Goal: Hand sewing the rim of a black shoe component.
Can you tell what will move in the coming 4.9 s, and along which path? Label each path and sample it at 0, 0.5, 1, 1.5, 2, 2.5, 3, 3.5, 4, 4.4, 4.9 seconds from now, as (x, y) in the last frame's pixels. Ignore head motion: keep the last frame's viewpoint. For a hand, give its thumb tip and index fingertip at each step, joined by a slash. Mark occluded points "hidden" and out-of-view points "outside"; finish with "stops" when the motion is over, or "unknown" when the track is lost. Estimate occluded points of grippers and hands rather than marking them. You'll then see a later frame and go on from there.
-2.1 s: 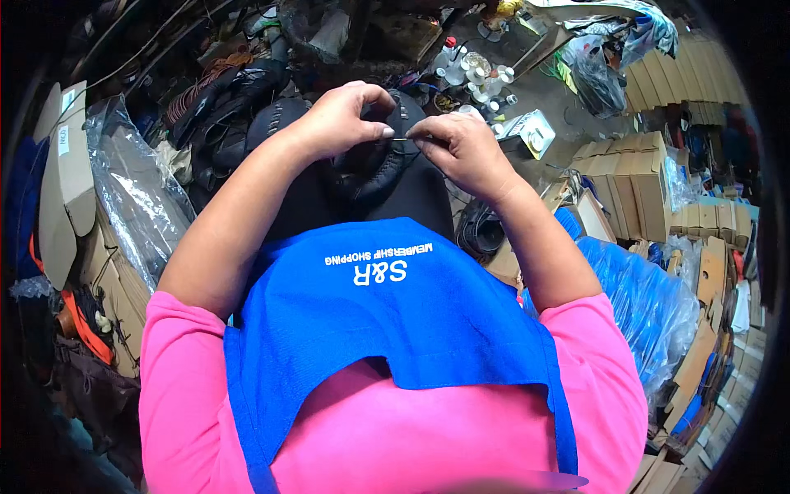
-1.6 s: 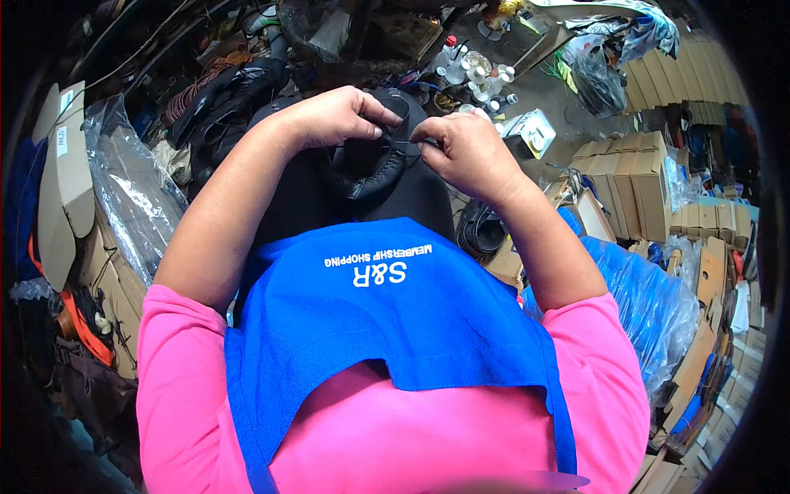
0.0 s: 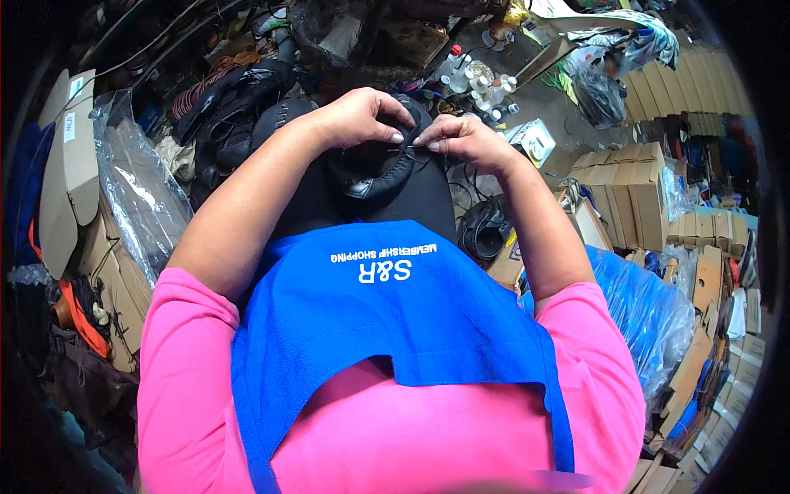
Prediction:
metal sewing needle: (409, 147) (393, 147) (392, 144) (401, 149) (401, 149) (401, 147) (400, 149) (382, 149) stops
metal sewing needle: hidden hidden (365, 147) (387, 149) (388, 149) (389, 148) (390, 148) (409, 148) (412, 145) (414, 142) (417, 139)
left hand: (397, 144)/(408, 127) (364, 119)/(384, 104) (348, 154)/(356, 144) (365, 155)/(376, 144) (364, 154)/(375, 145) (367, 156)/(379, 146) (371, 155)/(381, 145) (370, 158)/(380, 141) (347, 152)/(356, 121) (377, 149)/(378, 139) (369, 151)/(368, 146)
right hand: (431, 152)/(416, 145) (418, 156)/(412, 147) (420, 167)/(407, 151) (425, 147)/(409, 145) (430, 152)/(408, 145) (428, 153)/(409, 146) (428, 153)/(408, 147) (423, 159)/(407, 142) (411, 154)/(410, 147) (405, 150)/(407, 146) (419, 155)/(418, 145)

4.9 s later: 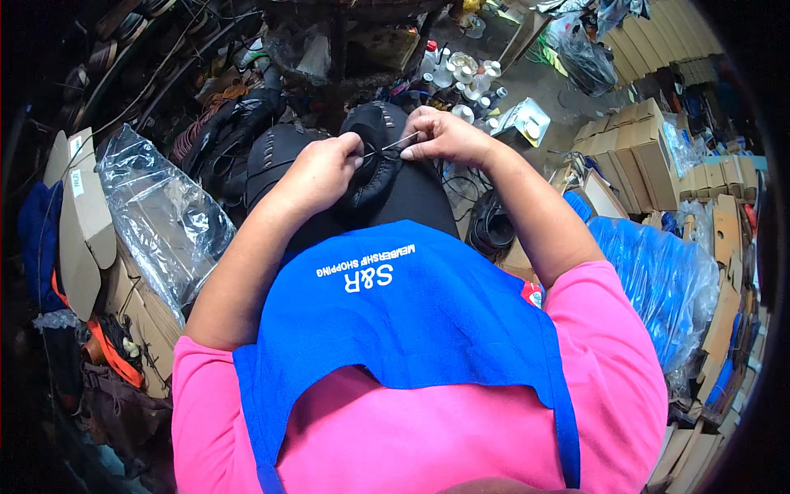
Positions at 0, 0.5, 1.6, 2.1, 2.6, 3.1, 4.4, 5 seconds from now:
black padded shoe component: (374, 183) (377, 178) (371, 189) (371, 189) (374, 186) (376, 186) (364, 188) (384, 167)
metal sewing needle: (402, 141) hidden hidden hidden (394, 145) (389, 152) hidden hidden
black sewing thread: (272, 168) (273, 168) (304, 159) (330, 160) hidden hidden (341, 154) (281, 163)
left hand: (357, 161)/(356, 156) (361, 160)/(361, 153) (170, 203)/(168, 194) (289, 173)/(287, 138) (381, 152)/(376, 140) (374, 159)/(387, 146) (272, 106)/(271, 141) (370, 196)/(367, 172)
right hand: (406, 156)/(405, 146) (419, 115)/(420, 107) (507, 139)/(504, 129) (478, 150)/(465, 138) (407, 143)/(397, 138) (414, 158)/(399, 150) (459, 99)/(464, 132) (381, 136)/(387, 118)

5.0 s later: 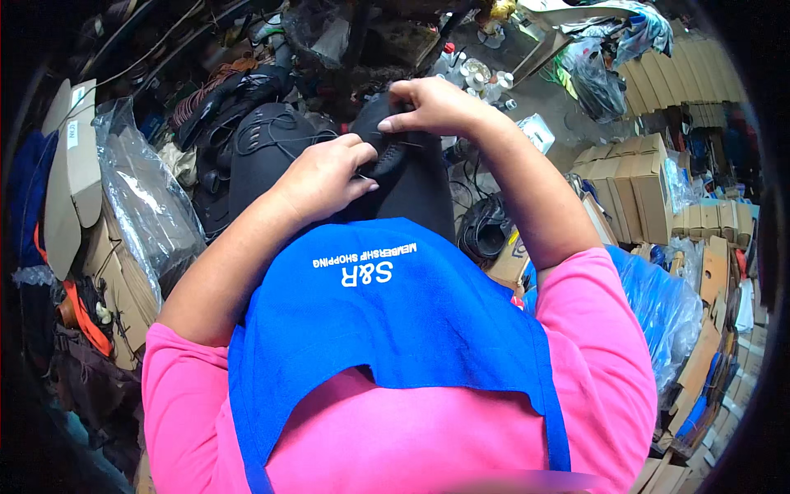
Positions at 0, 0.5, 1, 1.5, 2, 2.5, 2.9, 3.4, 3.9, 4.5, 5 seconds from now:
black padded shoe component: (386, 158) (365, 163) (370, 175) (370, 168) stops
metal sewing needle: hidden hidden (396, 166) (387, 148) (388, 147) (391, 146) (383, 145) (372, 143) (380, 147) (382, 149) (369, 145)
metal sewing needle: hidden hidden hidden hidden hidden hidden hidden (351, 159) (367, 147) (370, 148) (389, 146)
black sewing thread: (281, 138) (279, 128) (277, 117) hidden hidden hidden hidden (275, 129) stops
left hand: (367, 186)/(368, 160) (345, 138)/(354, 118) (391, 147)/(381, 138) (365, 143)/(382, 137) (363, 143)/(383, 140) (373, 144)/(386, 139) (366, 130)/(379, 118) (330, 164)/(342, 153) (347, 153)/(356, 140) (349, 157)/(355, 144) (352, 159)/(357, 146)
right hand: (387, 126)/(396, 110) (382, 120)/(401, 116) (405, 176)/(434, 179) (417, 160)/(402, 147) (416, 154)/(403, 145) (412, 151)/(398, 145) (396, 159)/(388, 147) (400, 173)/(386, 150) (408, 149)/(390, 143) (408, 152)/(392, 146) (405, 158)/(388, 145)

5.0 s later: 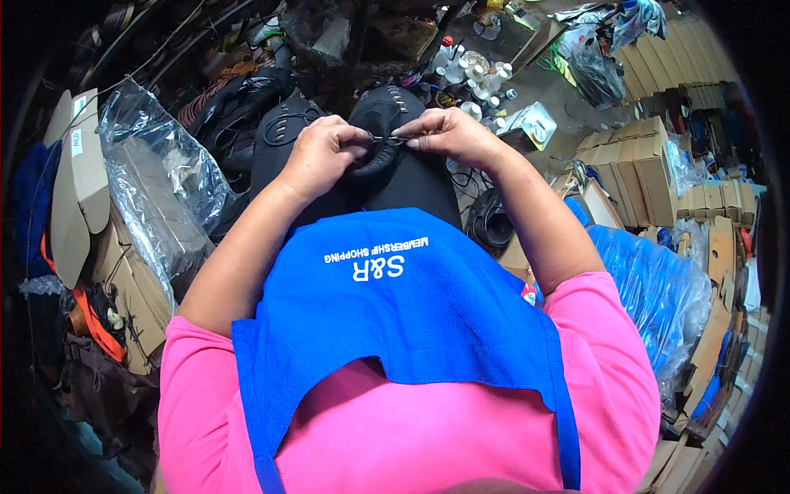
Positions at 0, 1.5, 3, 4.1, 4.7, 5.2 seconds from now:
black sewing thread: (281, 125) (288, 123) (334, 142) hidden hidden hidden
left hand: (360, 153)/(365, 140) (367, 144)/(366, 137) (305, 148)/(307, 111) (373, 137)/(368, 121) (374, 146)/(388, 134) (373, 137)/(390, 120)
right hand: (413, 149)/(395, 137) (422, 130)/(418, 122) (482, 167)/(469, 157) (411, 118)/(404, 112) (421, 150)/(403, 142) (408, 140)/(406, 138)

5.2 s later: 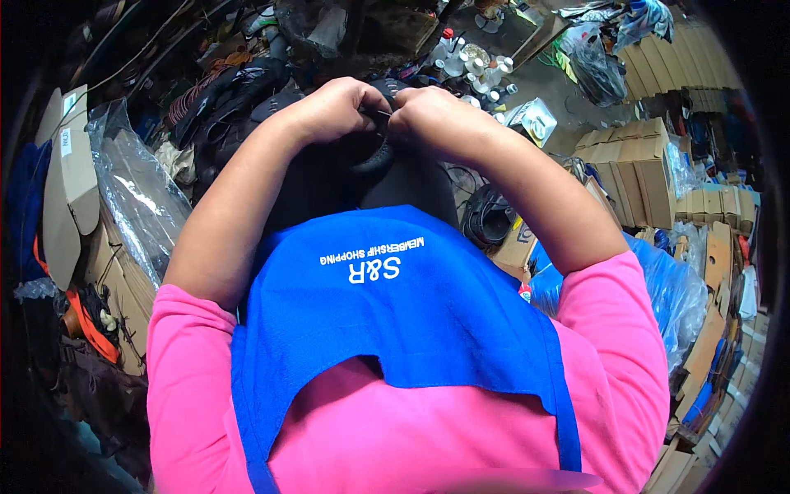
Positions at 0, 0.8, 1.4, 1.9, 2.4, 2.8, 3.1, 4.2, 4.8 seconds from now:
metal sewing needle: hidden hidden hidden hidden hidden hidden (400, 140) (401, 140) (383, 137)
black sewing thread: hidden (339, 117) (291, 133) (291, 133) hidden hidden hidden hidden hidden
left hand: (368, 132)/(386, 115) (280, 82)/(296, 92) (208, 136)/(206, 103) (367, 173)/(367, 152) (365, 119)/(373, 104) (393, 131)/(385, 126) (383, 133)/(391, 127) (382, 136)/(396, 130) (330, 100)/(361, 89)
right hand: (404, 136)/(402, 134) (475, 75)/(444, 75) (475, 160)/(472, 131) (385, 128)/(409, 126) (385, 115)/(402, 112) (441, 158)/(456, 170) (431, 155)/(416, 143) (424, 148)/(407, 138) (413, 153)/(404, 140)

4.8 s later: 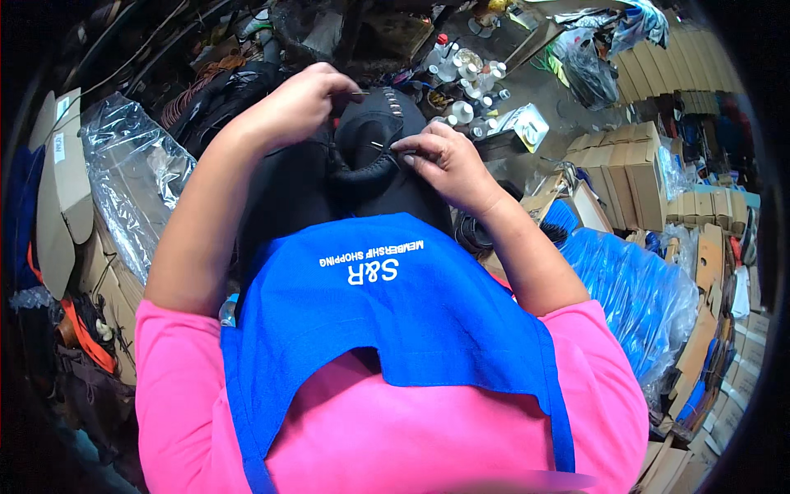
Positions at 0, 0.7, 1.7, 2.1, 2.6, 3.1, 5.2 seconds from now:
metal sewing needle: hidden (370, 145) (374, 148) (375, 147) (395, 141) (396, 143) hidden
black sewing thread: hidden (262, 134) (268, 130) (273, 132) (273, 133) (270, 135) (292, 150)
left hand: (327, 108)/(358, 97) (342, 150)/(356, 139) (345, 156)/(362, 145) (358, 147)/(373, 139) (366, 151)/(369, 141) (344, 151)/(344, 145) (224, 122)/(243, 110)
right hand: (409, 162)/(401, 150) (418, 160)/(396, 149) (418, 161)/(396, 148) (413, 160)/(393, 147) (399, 158)/(389, 143) (412, 146)/(417, 146) (406, 76)/(392, 86)

